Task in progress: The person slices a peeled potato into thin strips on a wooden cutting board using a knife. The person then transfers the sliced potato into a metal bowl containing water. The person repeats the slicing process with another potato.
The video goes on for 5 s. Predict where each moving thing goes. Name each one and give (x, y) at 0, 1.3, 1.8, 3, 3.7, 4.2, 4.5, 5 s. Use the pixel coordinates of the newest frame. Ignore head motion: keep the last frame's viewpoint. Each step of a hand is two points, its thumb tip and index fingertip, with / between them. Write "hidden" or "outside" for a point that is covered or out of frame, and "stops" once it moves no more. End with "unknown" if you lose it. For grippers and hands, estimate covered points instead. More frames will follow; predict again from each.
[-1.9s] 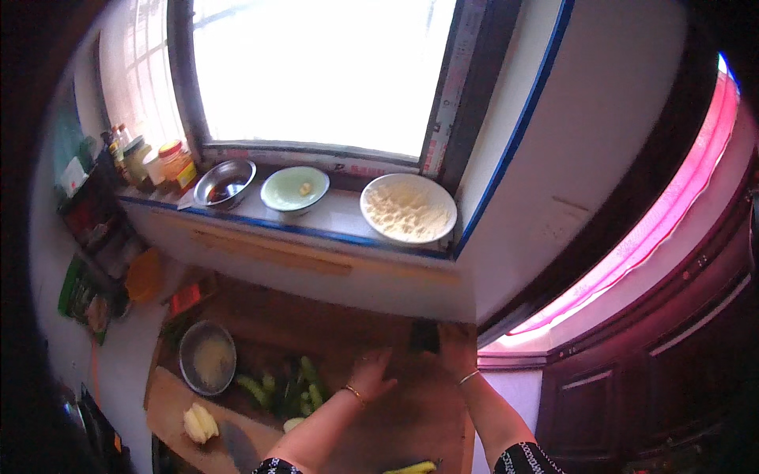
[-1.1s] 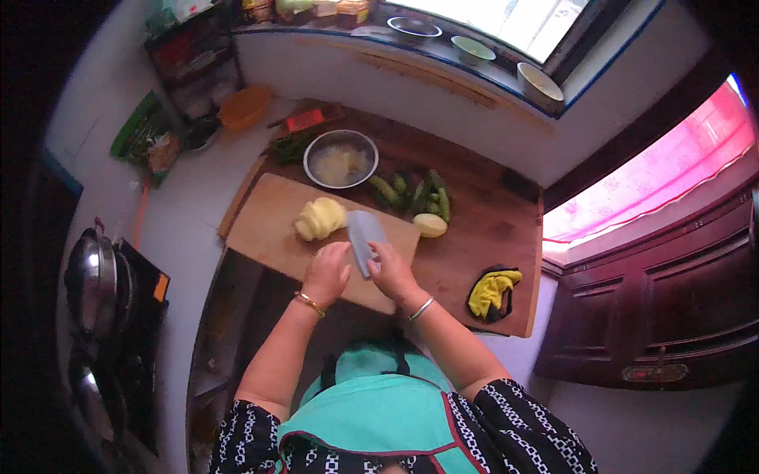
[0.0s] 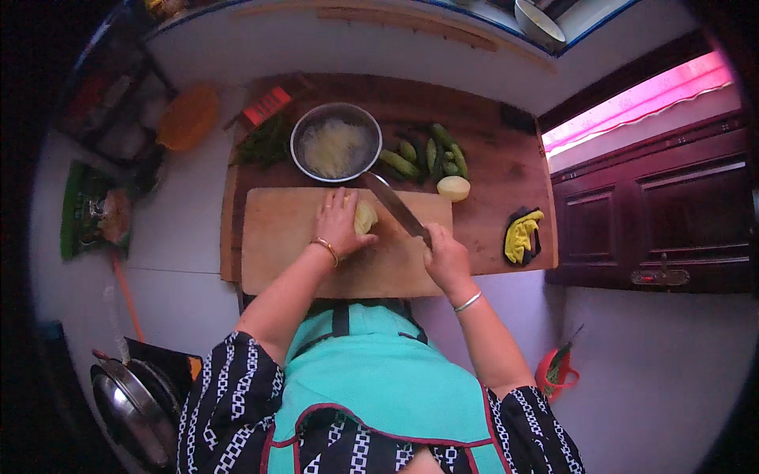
cleaver with wooden handle: (397, 207) (348, 208) (352, 206) (348, 212) stops
bunch of sliced potato: (361, 217) (347, 233) (352, 228) (351, 231) (354, 232) (354, 224) stops
left hand: (369, 236)/(353, 190) (358, 245)/(360, 227) (359, 247)/(361, 230) (358, 246)/(359, 226) (357, 246)/(358, 229) (352, 251)/(356, 233) stops
right hand: (431, 247)/(429, 230) (377, 229)/(375, 223) (382, 234)/(380, 227) (375, 241)/(375, 232) (378, 247)/(376, 238) (370, 246)/(371, 238) (368, 246)/(370, 242) (374, 247)/(375, 239)

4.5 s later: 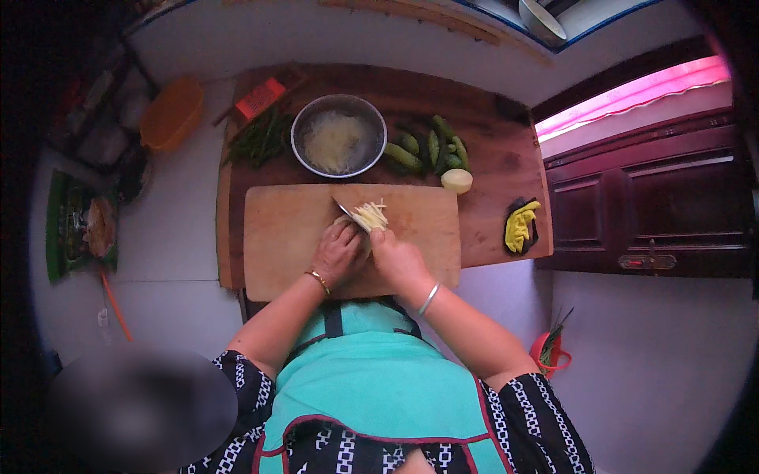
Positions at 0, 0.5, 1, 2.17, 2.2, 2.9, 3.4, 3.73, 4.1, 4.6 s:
left hand: (360, 253)/(364, 231) (362, 250)/(363, 230) (362, 253)/(361, 234) (361, 252)/(361, 233) (361, 254)/(361, 235) (361, 251)/(361, 235) (357, 250)/(357, 237) stops

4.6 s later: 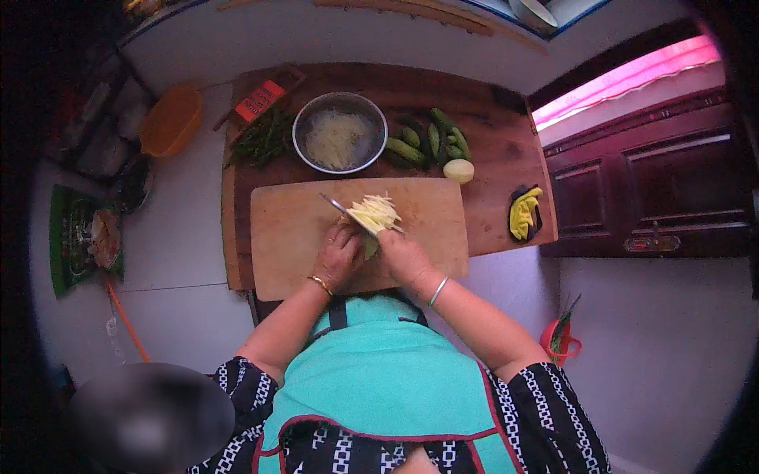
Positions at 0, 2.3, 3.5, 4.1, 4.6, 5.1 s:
cleaver with wooden handle: (350, 216) (344, 220) (337, 228) (343, 225) (334, 229) (335, 229)
right hand: (388, 247)/(384, 242) (380, 247)/(379, 240) (379, 257)/(375, 248) (377, 252)/(378, 249) (376, 260)/(373, 252) (376, 259)/(374, 252)

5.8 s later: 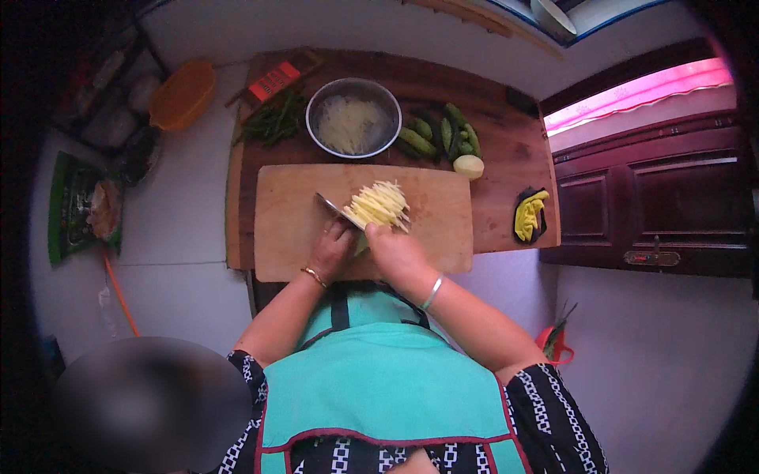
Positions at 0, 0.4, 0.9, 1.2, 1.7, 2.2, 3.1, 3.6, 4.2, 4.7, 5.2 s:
left hand: (354, 239)/(357, 229) (353, 240)/(358, 230) (342, 250)/(352, 233) (348, 248)/(357, 231) (345, 249)/(356, 234) (347, 248)/(354, 235) (341, 246)/(346, 235) (341, 245)/(345, 235) (343, 248)/(346, 234) (341, 242)/(344, 234) (340, 254)/(348, 242)
right hand: (379, 242)/(379, 235) (377, 240)/(379, 235) (374, 236)/(374, 231) (376, 233)/(378, 227) (379, 245)/(379, 239) (379, 247)/(380, 239) (367, 245)/(368, 235) (368, 247)/(369, 240) (361, 246)/(362, 240) (362, 246)/(364, 241) (368, 244)/(366, 235)

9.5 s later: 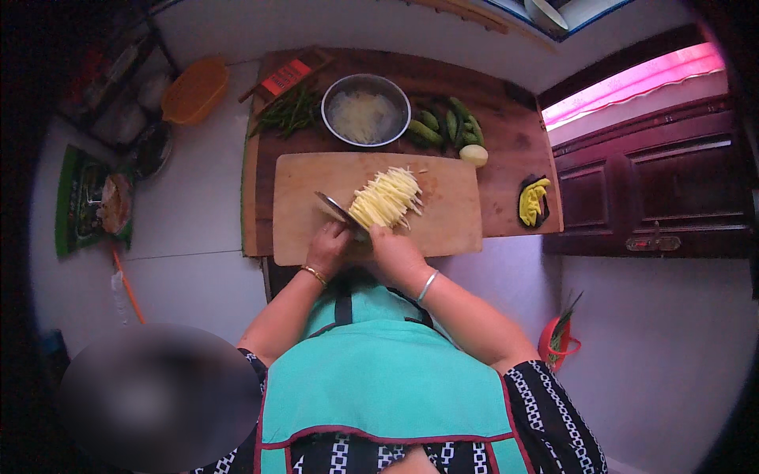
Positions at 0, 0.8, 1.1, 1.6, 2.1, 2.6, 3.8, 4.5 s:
cleaver with wooden handle: (342, 213) (336, 213) (336, 215) (382, 179) (440, 227) (401, 228) (406, 186) (392, 167)
bunch of sliced potato: (384, 199) (384, 198) (385, 199) (414, 191) (401, 201) (397, 200) (413, 153) (374, 106)
left hand: (347, 240)/(352, 231) (346, 241)/(352, 232) (344, 242)/(350, 234) (322, 173)/(378, 167) (386, 190)/(389, 167) (395, 221)/(400, 185) (410, 171)/(404, 141) (379, 123)/(377, 104)
right hand: (376, 239)/(377, 234) (373, 238)/(372, 232) (370, 240)/(371, 234) (391, 204)/(381, 212) (433, 251)/(434, 259) (391, 251)/(400, 260) (395, 205)/(399, 205) (405, 187)/(400, 186)

